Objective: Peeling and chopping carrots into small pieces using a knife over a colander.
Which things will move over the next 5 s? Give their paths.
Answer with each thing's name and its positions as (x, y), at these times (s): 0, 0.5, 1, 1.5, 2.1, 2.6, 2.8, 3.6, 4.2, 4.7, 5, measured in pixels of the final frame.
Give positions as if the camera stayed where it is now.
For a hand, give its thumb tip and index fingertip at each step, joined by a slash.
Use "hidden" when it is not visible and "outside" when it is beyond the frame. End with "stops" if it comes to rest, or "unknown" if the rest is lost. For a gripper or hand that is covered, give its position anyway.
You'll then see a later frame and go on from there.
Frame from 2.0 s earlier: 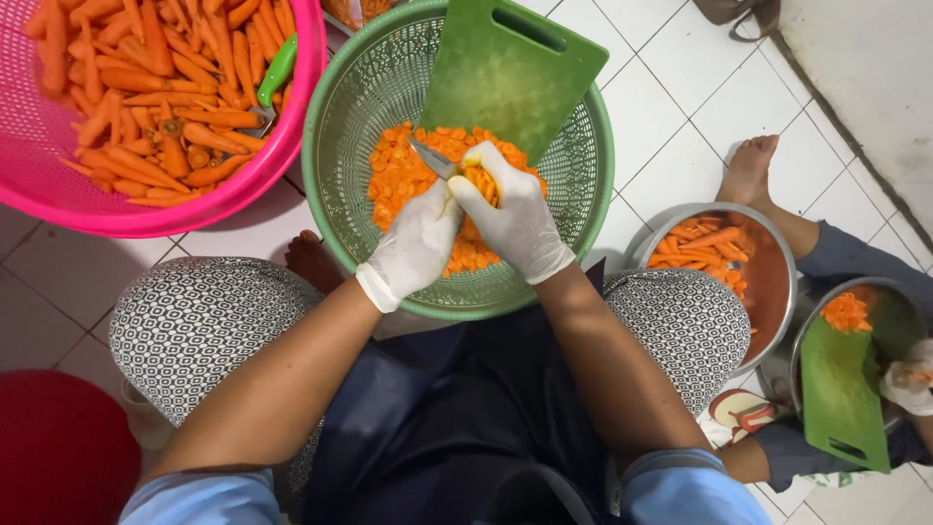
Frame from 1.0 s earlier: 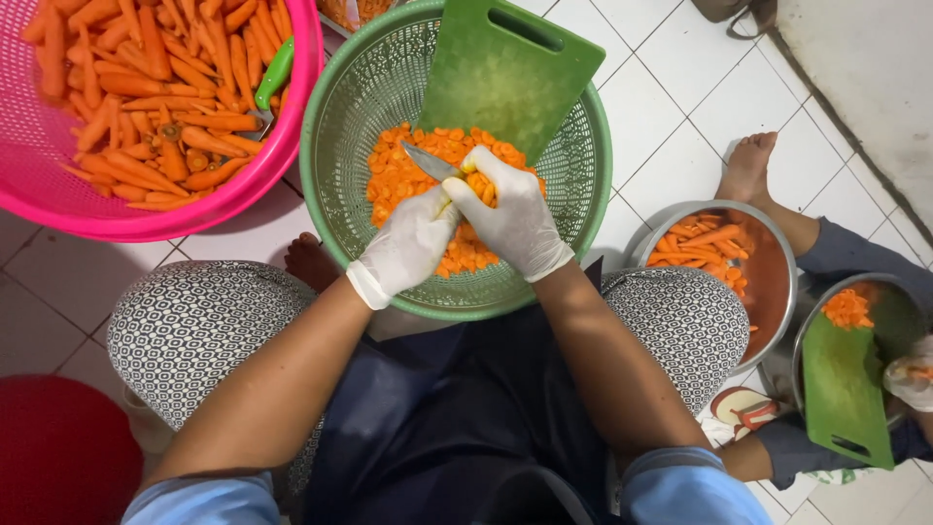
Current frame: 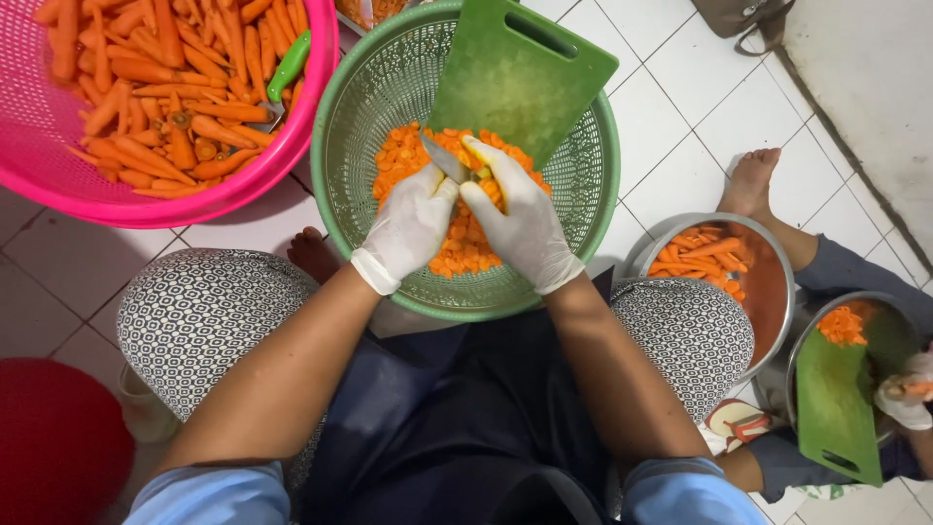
short carrot piece: (453, 182) (453, 190) (468, 200) (455, 186) (458, 193) (460, 198) (467, 205) (452, 186) (473, 206) (454, 184) (454, 195)
left hand: (454, 179)/(461, 190) (460, 186)/(459, 209) (477, 214)/(475, 223) (456, 189)/(461, 206) (458, 206)/(459, 220) (461, 209)/(462, 227) (473, 213)/(470, 227) (453, 204)/(458, 208) (471, 221)/(475, 231) (456, 191)/(457, 207) (463, 195)/(459, 217)
right hand: (466, 190)/(465, 142) (460, 194)/(462, 160) (463, 184)/(478, 184) (457, 197)/(456, 150) (454, 194)/(465, 170) (453, 193)/(467, 180) (456, 187)/(475, 187) (453, 199)/(452, 145) (462, 183)/(475, 174) (454, 198)/(455, 147) (452, 192)/(460, 173)

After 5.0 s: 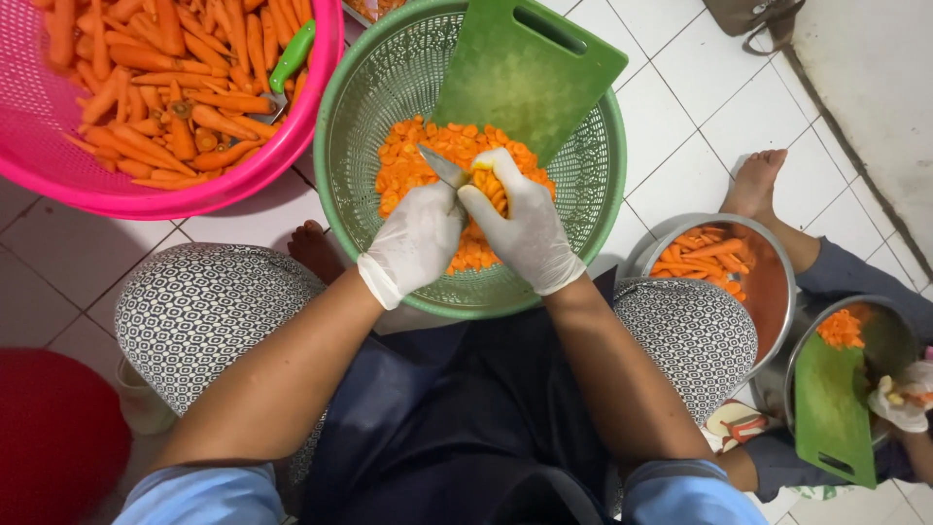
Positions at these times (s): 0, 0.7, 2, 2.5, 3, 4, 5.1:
small paring knife: (450, 172) (452, 180) (449, 187) (476, 157) (462, 167) (458, 168) (378, 22)
short carrot piece: (461, 194) (330, 135) hidden hidden hidden hidden hidden
thick peeled carrot: hidden hidden (238, 96) (249, 24) (442, 177) (454, 202) (446, 191)
left hand: (470, 194)/(465, 216) (337, 164)/(339, 145) (238, 104)/(226, 97) (243, 42)/(270, 56) (464, 185)/(444, 165) (472, 209)/(458, 206) (438, 209)/(438, 207)
right hand: (459, 191)/(467, 172) (466, 190)/(476, 181) (468, 198)/(471, 187) (492, 186)/(490, 166) (484, 192)/(463, 124) (474, 188)/(462, 194) (400, 65)/(371, 56)

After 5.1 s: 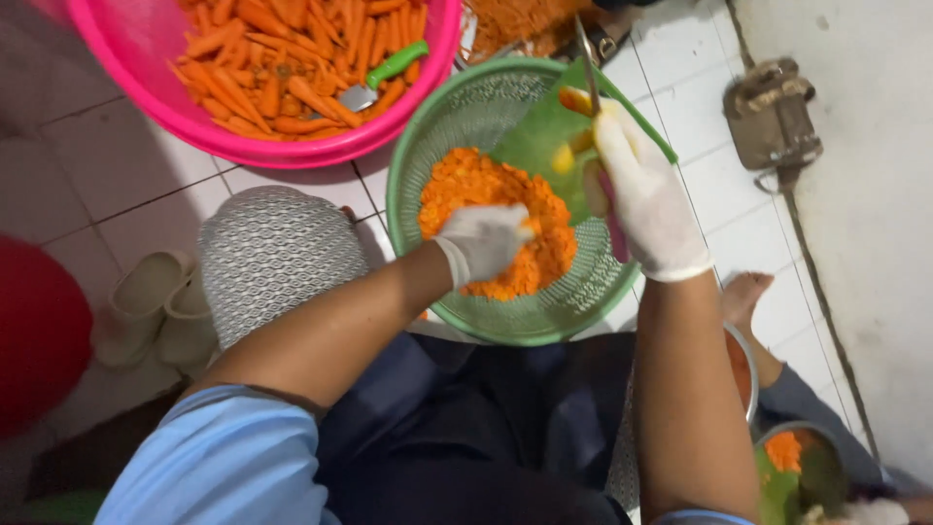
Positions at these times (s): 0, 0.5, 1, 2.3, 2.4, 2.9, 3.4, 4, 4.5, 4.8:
small paring knife: (592, 85) (579, 211) (576, 206) (593, 200) (582, 208) (579, 205) (571, 205) (587, 199) (567, 205) (580, 199)
thick peeled carrot: (528, 226) (548, 215) (546, 210) (568, 224) (553, 210) (557, 224) (550, 211) (564, 237) (553, 218) (561, 252)
left hand: (515, 239)/(515, 238) (563, 226)/(546, 212) (562, 221)/(551, 204) (574, 238)/(565, 225) (563, 223)/(555, 212) (568, 240)/(559, 231) (569, 217)/(555, 216) (569, 252)/(560, 237) (567, 228)/(559, 215) (568, 262)/(558, 254)
right hand: (606, 123)/(562, 104) (589, 234)/(586, 194) (583, 228)/(588, 180) (602, 229)/(585, 207) (593, 229)/(588, 188) (588, 227)/(578, 216) (578, 229)/(586, 184) (593, 223)/(582, 216) (578, 230)/(578, 201) (584, 223)/(576, 216)

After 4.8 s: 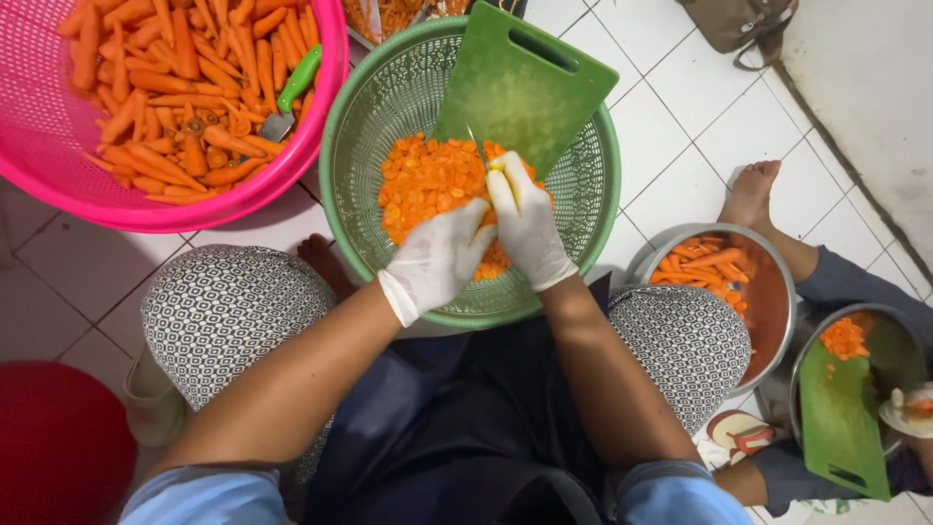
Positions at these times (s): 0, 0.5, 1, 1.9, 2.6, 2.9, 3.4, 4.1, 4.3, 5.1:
small paring knife: (480, 157) (461, 171) (473, 163) (482, 152) (471, 163) (473, 155) (468, 162) (477, 153) (456, 172) (456, 169)
thick peeled carrot: (485, 217) (450, 181) (467, 193) (478, 187) (470, 189) (473, 197) (467, 190) (479, 199) (452, 188) (453, 184)
left hand: (494, 226)/(486, 220) (466, 183)/(455, 175) (483, 203)/(475, 198) (483, 203)/(477, 204) (484, 193)/(484, 198) (484, 208)/(480, 209) (475, 203)/(475, 190) (482, 214)/(475, 201) (462, 194)/(456, 178) (466, 190)/(463, 181)
right hand: (492, 181)/(484, 176) (479, 190)/(472, 137) (489, 186)/(481, 173) (494, 178)/(483, 162) (485, 184)/(479, 171) (486, 181)/(482, 169) (485, 187)/(481, 166) (482, 181)/(482, 172) (469, 190)/(465, 152) (472, 196)/(472, 151)

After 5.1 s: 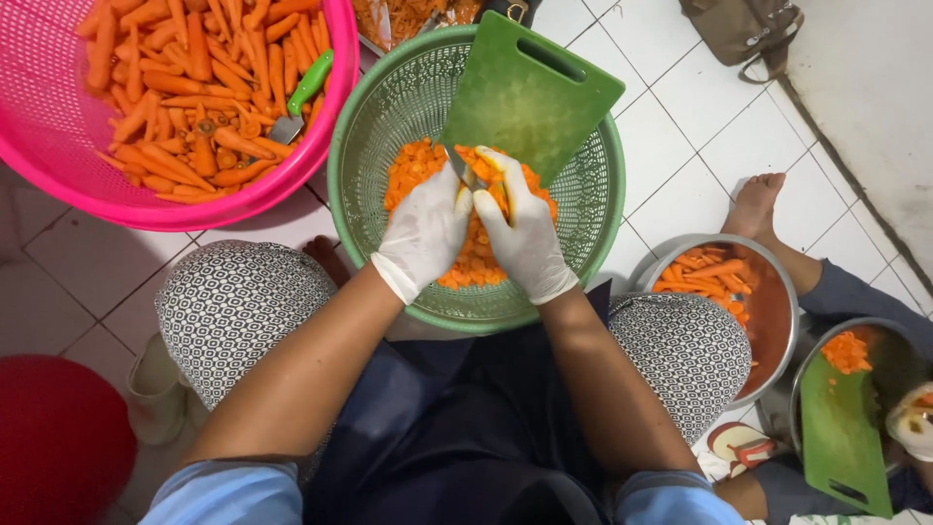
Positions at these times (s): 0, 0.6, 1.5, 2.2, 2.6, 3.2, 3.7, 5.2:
small paring knife: (464, 172) (473, 167) (467, 168) (465, 174) (473, 169) (467, 172) (481, 164) (469, 171)
thick peeled carrot: (461, 187) (473, 202) (467, 190) (466, 189) (475, 198) (466, 192) (480, 202) (471, 196)
left hand: (473, 193)/(470, 184) (486, 212)/(482, 192) (477, 197)/(477, 194) (469, 196)/(475, 191) (481, 206)/(486, 199) (474, 201)/(475, 192) (485, 216)/(478, 198) (481, 206)/(479, 201)
right hand: (479, 199)/(480, 155) (485, 192)/(486, 188) (482, 194)/(481, 173) (477, 197)/(480, 161) (481, 193)/(486, 182) (479, 191)/(480, 167) (492, 192)/(485, 189) (485, 197)/(485, 179)

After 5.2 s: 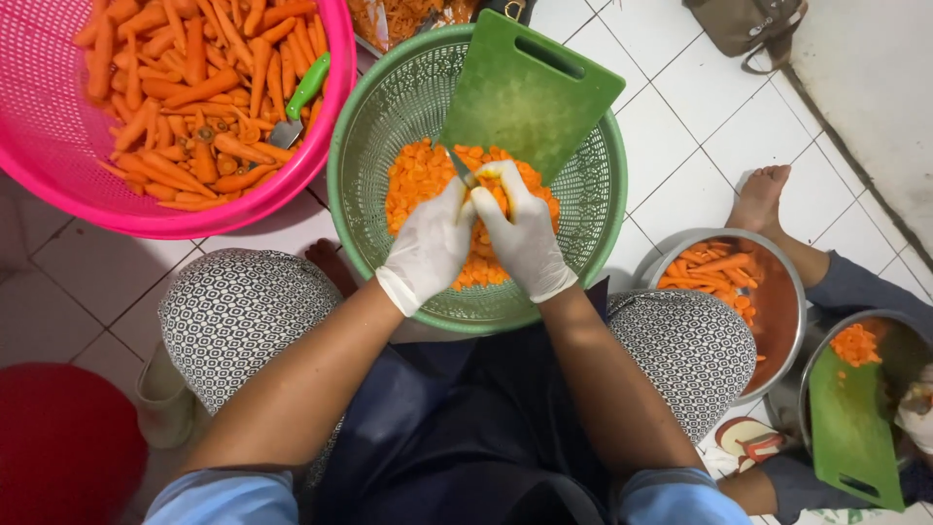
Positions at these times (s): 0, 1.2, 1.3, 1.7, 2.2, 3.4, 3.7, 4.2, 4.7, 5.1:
small paring knife: (464, 172) (469, 168) (469, 168) (475, 170) (491, 154) (461, 178) (472, 175) (459, 182) (486, 168) (457, 182)
thick peeled carrot: (466, 197) (477, 207) (476, 207) (476, 204) (481, 210) (466, 193) (474, 201) (467, 194) (489, 218) (467, 198)
left hand: (476, 207)/(475, 202) (484, 217)/(478, 217) (483, 215)/(476, 215) (483, 216)/(481, 206) (486, 223)/(478, 210) (471, 201)/(472, 189) (479, 213)/(475, 206) (471, 205)/(465, 192) (496, 222)/(487, 215) (468, 208)/(464, 193)
right hand: (480, 198)/(480, 180) (479, 192)/(483, 200) (480, 193)/(482, 197) (484, 184)/(482, 196) (512, 176)/(508, 153) (470, 204)/(470, 171) (478, 199)/(476, 191) (471, 204)/(465, 177) (487, 187)/(483, 199) (466, 206)/(464, 186)

